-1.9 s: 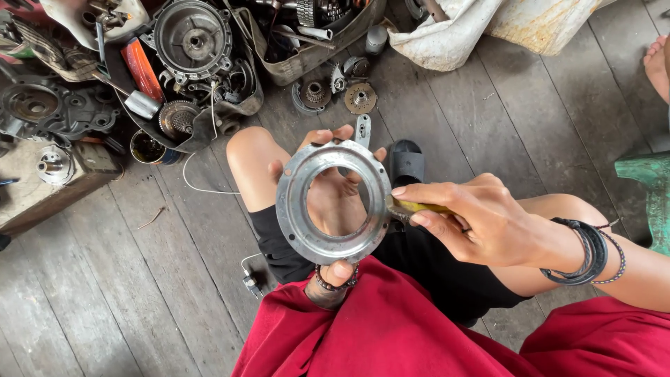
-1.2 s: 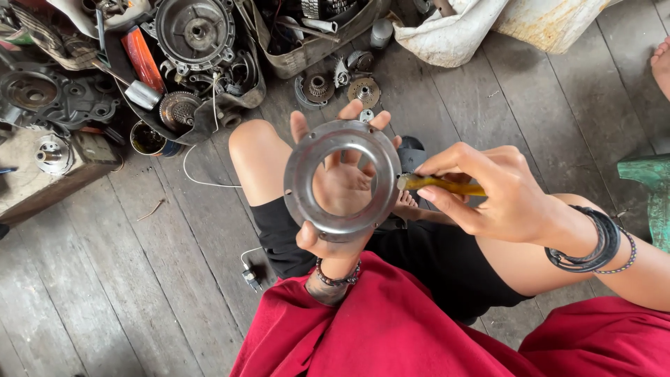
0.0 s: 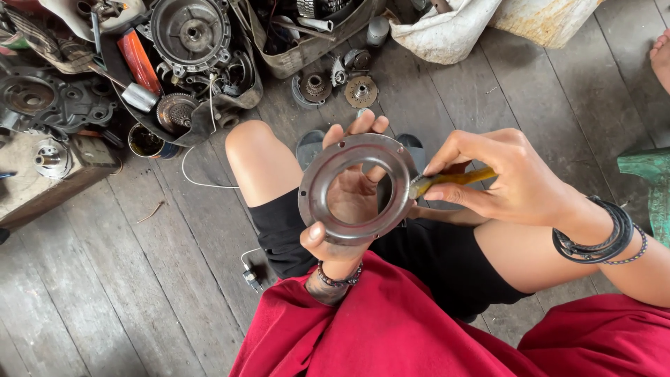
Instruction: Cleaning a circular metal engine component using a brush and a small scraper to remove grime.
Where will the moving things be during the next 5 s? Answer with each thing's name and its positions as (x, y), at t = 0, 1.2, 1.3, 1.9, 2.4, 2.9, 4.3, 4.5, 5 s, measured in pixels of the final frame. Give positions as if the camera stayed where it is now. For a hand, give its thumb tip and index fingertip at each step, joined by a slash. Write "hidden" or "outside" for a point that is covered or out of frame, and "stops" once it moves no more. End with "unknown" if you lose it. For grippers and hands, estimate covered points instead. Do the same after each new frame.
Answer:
metal ring plate: (358, 188) (374, 207) (374, 208) (357, 193) (351, 191) (344, 180) (338, 185) stops
yellow-handled wire brush: (467, 177) (466, 154) (469, 166) (459, 188) (486, 168) (483, 174) (478, 170) (468, 181) (475, 167)
left hand: (322, 225)/(336, 126) (350, 251)/(379, 158) (352, 255)/(376, 162) (345, 244)/(352, 144) (313, 227)/(336, 128) (300, 202)/(328, 114) (296, 211)/(320, 124) (292, 209)/(312, 124) (292, 208)/(309, 122)
right hand: (432, 200)/(437, 177) (438, 186)/(440, 159) (432, 181)/(446, 167) (426, 184)/(441, 179) (434, 185)/(443, 174) (423, 183)/(439, 181) (418, 184)/(430, 179) (409, 200)/(424, 190) (417, 173)/(432, 169)

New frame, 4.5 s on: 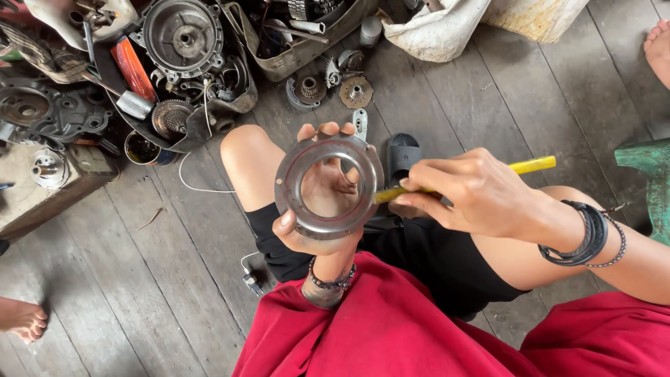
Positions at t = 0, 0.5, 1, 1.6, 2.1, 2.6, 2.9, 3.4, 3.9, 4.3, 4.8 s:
metal ring plate: (329, 185) (334, 185) (322, 184) (319, 187) (316, 188) (312, 192) (314, 186) (329, 183) (319, 184) (322, 184) (316, 191)
yellow-handled wire brush: (464, 180) (471, 167) (460, 178) (455, 175) (445, 193) (434, 200) (447, 175) (432, 184) (436, 193) (438, 196) (430, 199)
left hand: (288, 212)/(307, 126) (288, 210)/(304, 124) (284, 214)/(282, 129) (292, 223)/(277, 139) (293, 226)/(273, 145) (293, 233)/(261, 154) (284, 221)/(272, 140) (294, 213)/(293, 127) (288, 218)/(276, 130) (289, 215)/(283, 131) (289, 232)/(273, 144)
right hand: (405, 200)/(420, 190) (413, 173)/(428, 169) (399, 193)/(415, 188) (397, 187)/(409, 181) (390, 206)/(400, 203) (381, 214)/(395, 206) (392, 180)/(406, 176) (391, 189)/(394, 178) (399, 194)/(404, 183) (399, 198)/(415, 188) (393, 193)/(406, 190)

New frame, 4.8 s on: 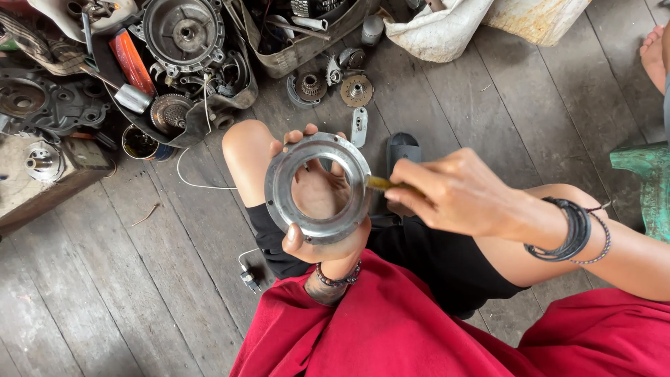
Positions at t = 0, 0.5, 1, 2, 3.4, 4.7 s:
metal ring plate: (318, 187) (318, 188) (317, 182) (351, 186) (348, 194) (393, 225)
yellow-handled wire brush: (431, 197) (421, 222) (427, 196) (443, 189) (448, 181) (455, 241)
left hand: (291, 229)/(276, 141) (291, 226)/(275, 144) (284, 221)/(281, 132) (310, 211)/(337, 120) (318, 229)/(332, 136) (366, 206)/(367, 226)
right hand: (394, 191)/(407, 188) (385, 222)/(396, 215) (388, 196)/(401, 191) (411, 191)/(422, 186) (419, 179)/(435, 177) (430, 223)/(431, 231)

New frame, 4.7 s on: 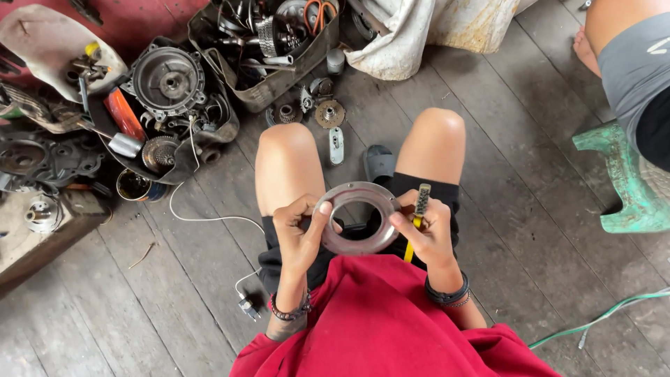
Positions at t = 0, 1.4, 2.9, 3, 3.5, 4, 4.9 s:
metal ring plate: (358, 218) (354, 197) (334, 187) (337, 186) (336, 175) (322, 190) (327, 198)
yellow-handled wire brush: (416, 224) (392, 195) (364, 187) (366, 182) (363, 163) (353, 181) (357, 182)
left hand: (331, 203)/(335, 222) (336, 220)/(366, 161) (342, 244)/(343, 143) (345, 243)/(343, 142) (364, 224)/(329, 131) (352, 235)/(311, 147) (351, 241)/(328, 155)
right hand: (391, 211)/(394, 219) (388, 184)/(386, 167) (355, 186)/(355, 170) (360, 179)/(358, 164) (359, 163)/(352, 149) (344, 182)/(339, 172) (349, 181)/(345, 168)

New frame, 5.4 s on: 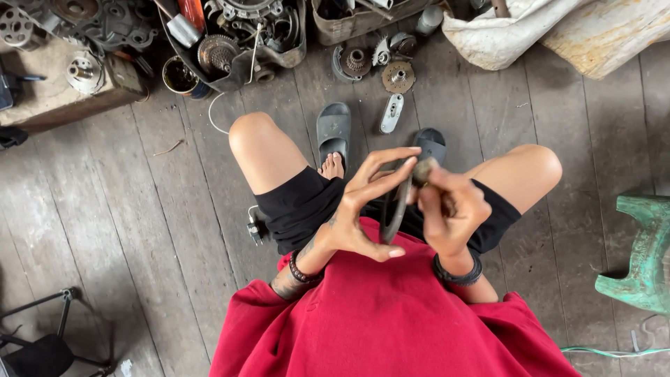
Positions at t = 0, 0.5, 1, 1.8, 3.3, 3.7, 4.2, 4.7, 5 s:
metal ring plate: (397, 204) (394, 206) (390, 208) (382, 207) (397, 205) (400, 203) (393, 201) stops
yellow-handled wire brush: (431, 186) (429, 194) (423, 199) (413, 201) (423, 197) (432, 186) (419, 203) stops
left hand: (408, 259)/(417, 159) (407, 257)/(413, 161) (403, 260)/(409, 159) (392, 262)/(398, 158) (403, 262)/(414, 159) (405, 262)/(418, 161) (396, 262)/(408, 156) stops
right hand: (424, 184)/(428, 175) (419, 188)/(423, 180) (413, 194)/(416, 181) (403, 197)/(404, 187) (410, 190)/(412, 180) (419, 180)/(419, 168) (406, 198)/(409, 186) (408, 201)/(408, 190) (404, 199)/(403, 187)

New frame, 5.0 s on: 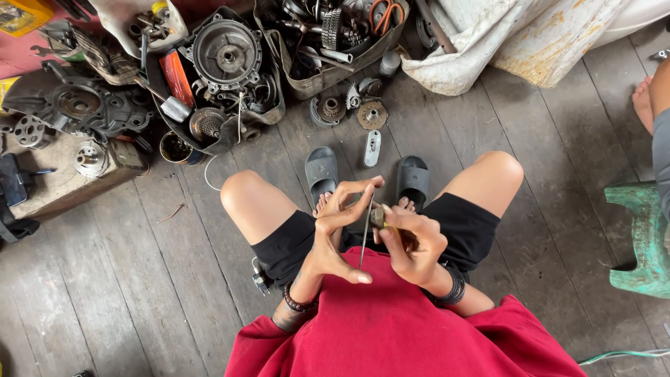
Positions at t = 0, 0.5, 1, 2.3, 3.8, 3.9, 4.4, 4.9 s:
metal ring plate: (366, 229) (370, 229) (367, 229) (369, 227) (371, 231) (366, 225) (391, 226) (410, 222)
yellow-handled wire brush: (395, 229) (398, 214) (394, 211) (397, 220) (399, 216) (394, 229) (416, 209) (435, 218)
left hand: (375, 286)/(374, 187) (384, 286)/(376, 189) (383, 283)/(376, 188) (385, 277)/(377, 182) (393, 285)/(377, 189) (384, 280)/(373, 183) (401, 282)/(403, 185) (406, 275)/(426, 182)
right hand: (379, 224)/(376, 214) (383, 210)/(381, 202) (384, 209)/(381, 200) (384, 216)/(382, 207) (388, 214)/(389, 204) (383, 228)/(384, 219) (411, 205)/(410, 193) (425, 214)/(427, 200)

